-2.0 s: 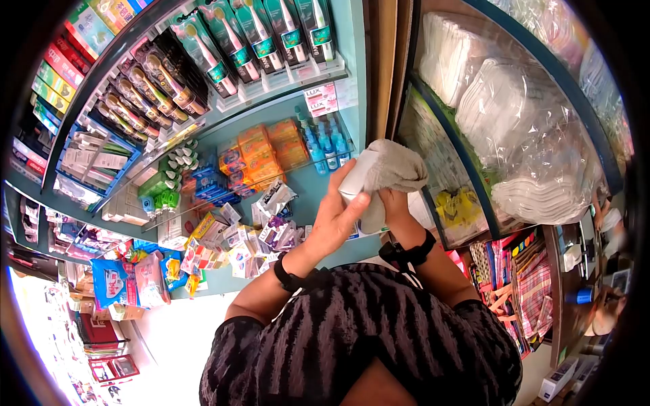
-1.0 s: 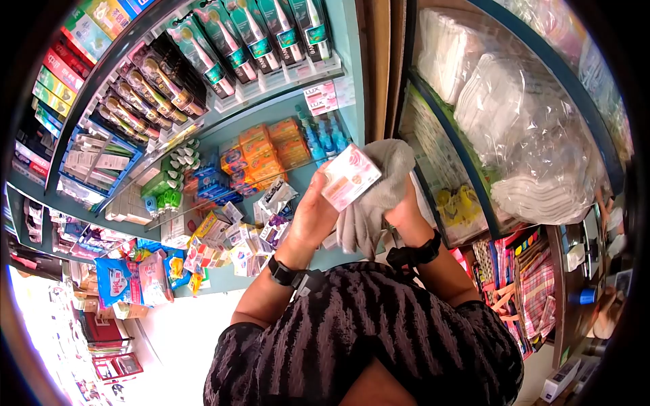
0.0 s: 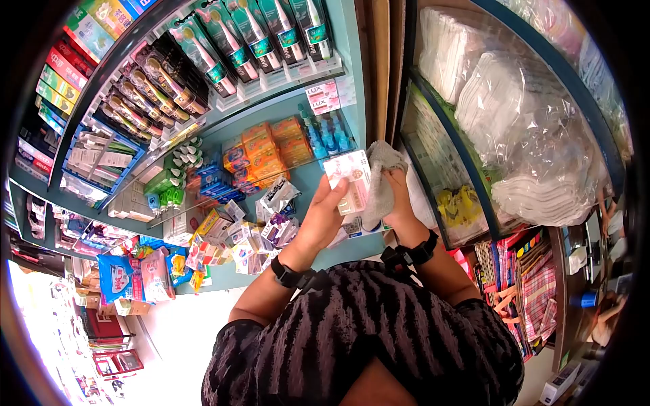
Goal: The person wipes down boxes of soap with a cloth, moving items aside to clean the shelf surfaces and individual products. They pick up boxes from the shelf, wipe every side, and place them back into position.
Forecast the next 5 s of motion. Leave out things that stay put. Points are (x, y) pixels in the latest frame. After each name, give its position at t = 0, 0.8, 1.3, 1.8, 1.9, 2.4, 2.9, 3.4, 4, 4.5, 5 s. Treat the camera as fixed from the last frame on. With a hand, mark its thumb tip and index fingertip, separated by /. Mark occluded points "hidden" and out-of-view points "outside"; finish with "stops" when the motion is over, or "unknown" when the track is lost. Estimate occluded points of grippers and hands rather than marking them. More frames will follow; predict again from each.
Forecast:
gray cleaning cloth: (381, 181) (397, 178) (380, 180) (383, 182) (382, 179) (396, 204) (407, 212) (401, 207) (389, 216) (411, 212) (408, 207)
pink and white LUX soap box: (349, 182) (363, 185) (357, 189) (362, 210) (357, 213) (335, 221) (334, 218) (331, 219) stops
left hand: (342, 178)/(351, 167) (345, 183)/(360, 178) (354, 187)/(346, 160) (358, 210)/(369, 181) (353, 214)/(363, 180) (336, 235)/(326, 208) (339, 228)/(331, 206) (349, 208)/(345, 193) (307, 94)/(299, 84) (310, 80)/(302, 74) (311, 79)/(303, 75)
right hand: (382, 166)/(371, 157) (404, 162)/(390, 157) (367, 185)/(360, 165) (377, 172)/(365, 173) (379, 173)/(368, 171) (412, 170)/(401, 175) (424, 186)/(415, 185) (425, 181)/(412, 180) (419, 188)/(408, 182) (435, 184)/(422, 181) (427, 177)/(418, 172)

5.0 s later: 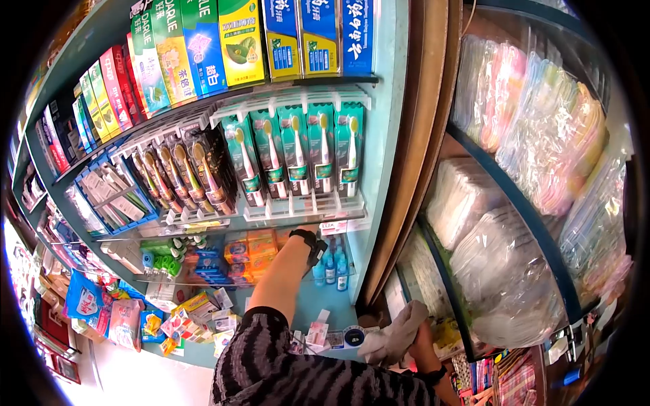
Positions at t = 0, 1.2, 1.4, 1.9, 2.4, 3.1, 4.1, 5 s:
gray cleaning cloth: (396, 335) (364, 293) (340, 281) (369, 269) (331, 328) (352, 319) (364, 290) (345, 316)
pink and white LUX soap box: hidden (325, 318) (322, 316) (300, 321) (302, 332) (305, 334) (323, 341) (307, 317)
left hand: (328, 204)/(321, 197) (338, 327)/(326, 304) (346, 331)/(325, 291) (334, 330)/(309, 287) (313, 323)/(314, 298) (310, 314)/(292, 287) (345, 342)/(324, 299) (313, 307)/(296, 283)
right hand: (417, 311)/(409, 306) (358, 288)/(352, 275) (365, 289)/(346, 277) (368, 277)/(349, 267) (317, 338)/(318, 282) (337, 331)/(342, 296) (366, 287)/(356, 278) (342, 294)/(324, 286)

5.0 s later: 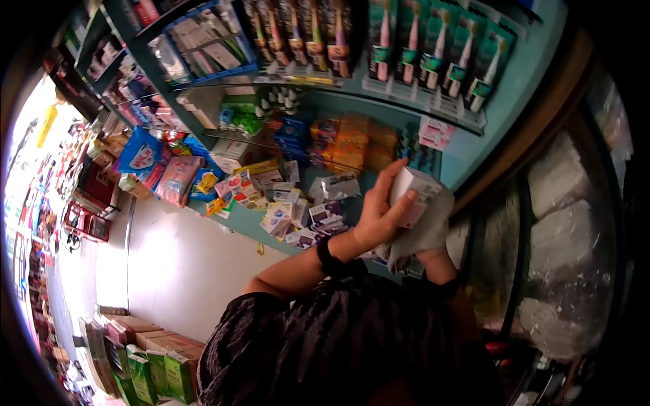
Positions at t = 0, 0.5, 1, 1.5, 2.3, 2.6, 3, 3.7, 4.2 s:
gray cleaning cloth: (427, 225) (423, 243) (447, 242) (452, 258) (449, 264) (451, 263) (455, 272) (465, 283) (461, 270)
pink and white LUX soap box: (414, 197) (418, 204) (381, 207) (374, 230) (373, 238) stops
left hand: (413, 195)/(404, 163) (410, 202)/(416, 183) (377, 212)/(378, 196) (376, 236)/(375, 226) (373, 237)/(374, 226) (394, 206)/(396, 197) (414, 150)/(413, 135) (436, 132)/(439, 120) (436, 133)/(435, 117)
right hand: (436, 199)/(419, 184) (435, 206)/(421, 194) (475, 217)/(466, 211) (464, 237)/(468, 236) (457, 249)/(476, 238) (462, 246)/(479, 235) (473, 253)/(473, 251) (485, 268)/(482, 267) (477, 253)/(478, 253)

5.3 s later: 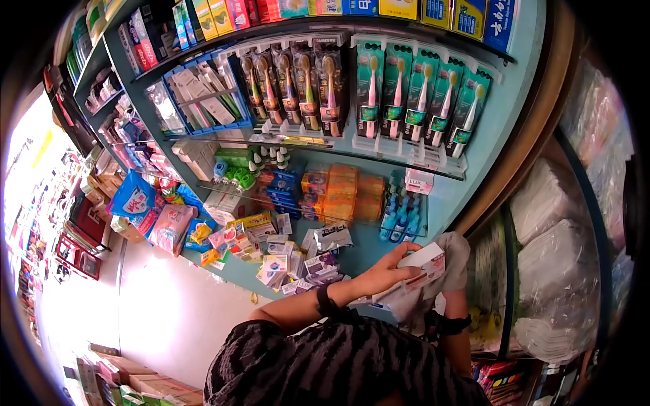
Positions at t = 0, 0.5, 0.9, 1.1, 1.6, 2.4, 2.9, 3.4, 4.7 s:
gray cleaning cloth: (435, 276) (433, 284) (444, 285) (445, 285) (443, 291) (447, 261) (444, 271) (445, 282) (448, 292)
pink and white LUX soap box: (422, 266) (423, 270) (420, 266) (426, 263) (432, 271) (422, 258) (419, 265) (376, 264) (367, 283)
left hand: (420, 273)/(424, 252) (422, 272)/(419, 252) (419, 250)/(414, 239) (423, 248)/(413, 224) (436, 270)/(425, 227) (427, 269)/(425, 242) (420, 261)/(420, 246) (371, 260)/(371, 256) (370, 216)/(370, 213)
right hand: (457, 248)/(441, 245) (451, 250)/(437, 248) (447, 256)/(433, 241) (446, 261)/(436, 242) (444, 263)/(429, 249) (447, 255)/(446, 242) (441, 258)/(437, 244) (452, 261)/(462, 247) (447, 285)/(461, 272)

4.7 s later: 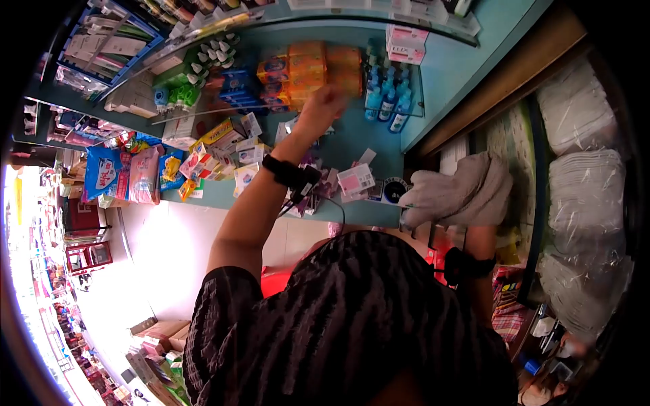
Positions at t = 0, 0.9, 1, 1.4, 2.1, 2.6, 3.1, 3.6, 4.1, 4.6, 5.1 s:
gray cleaning cloth: (459, 193) (487, 205) (489, 207) (473, 205) (475, 152) (475, 178) (488, 201) (463, 173) (451, 206) (478, 183) (453, 177)
pink and white LUX soap box: (407, 37) (417, 47) (418, 48) (422, 52) (451, 171) (459, 172) (443, 186) (462, 217) (451, 157) (441, 163) (423, 134)
left hand: (344, 98)/(344, 94) (408, 36)/(398, 21) (409, 40)/(400, 24) (421, 57)/(409, 40) (451, 181)/(461, 150) (457, 173)/(454, 149) (438, 156)/(445, 136) (461, 203)/(466, 147) (437, 166)/(416, 138) (456, 181)/(444, 149) (416, 128)/(425, 120)
right hand: (456, 183)/(474, 167) (488, 186)/(506, 177) (488, 188)/(507, 178) (459, 199)/(473, 183) (471, 145)/(467, 135) (467, 166)/(463, 146) (456, 185)/(460, 163) (444, 182)/(430, 146) (425, 174)/(433, 140) (459, 164)/(465, 134) (440, 163)/(447, 135)

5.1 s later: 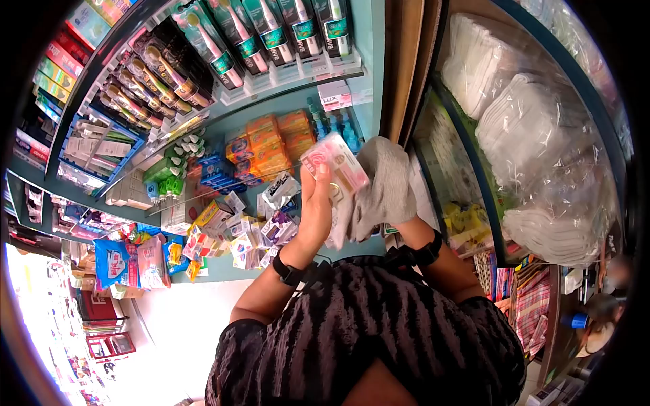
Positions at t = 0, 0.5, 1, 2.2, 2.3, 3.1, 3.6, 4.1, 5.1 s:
gray cleaning cloth: (381, 188) (391, 179) (405, 192) (417, 211) (417, 211) (422, 222) (430, 228) (420, 216) (432, 228)
pink and white LUX soap box: (329, 221) (329, 221) (329, 221) hidden hidden (320, 187) (319, 195) stops
pink and white LUX soap box: (335, 165) (351, 175) (310, 207) (325, 221) (326, 221) (318, 180) stops
left hand: (321, 164)/(334, 155) (341, 172)/(362, 168) (308, 204)/(309, 202) (326, 222)/(325, 220) (327, 222)/(327, 220) (328, 191)/(309, 184) (330, 199)/(309, 188) (337, 165)/(337, 160) (327, 85)/(317, 77)
right hand: (365, 182)/(363, 158) (394, 164)/(380, 156) (419, 158)/(415, 163) (411, 199)/(416, 191) (412, 200)/(417, 191) (414, 221)/(420, 213) (422, 223)/(430, 219) (409, 208)/(420, 207) (422, 223)/(427, 214)

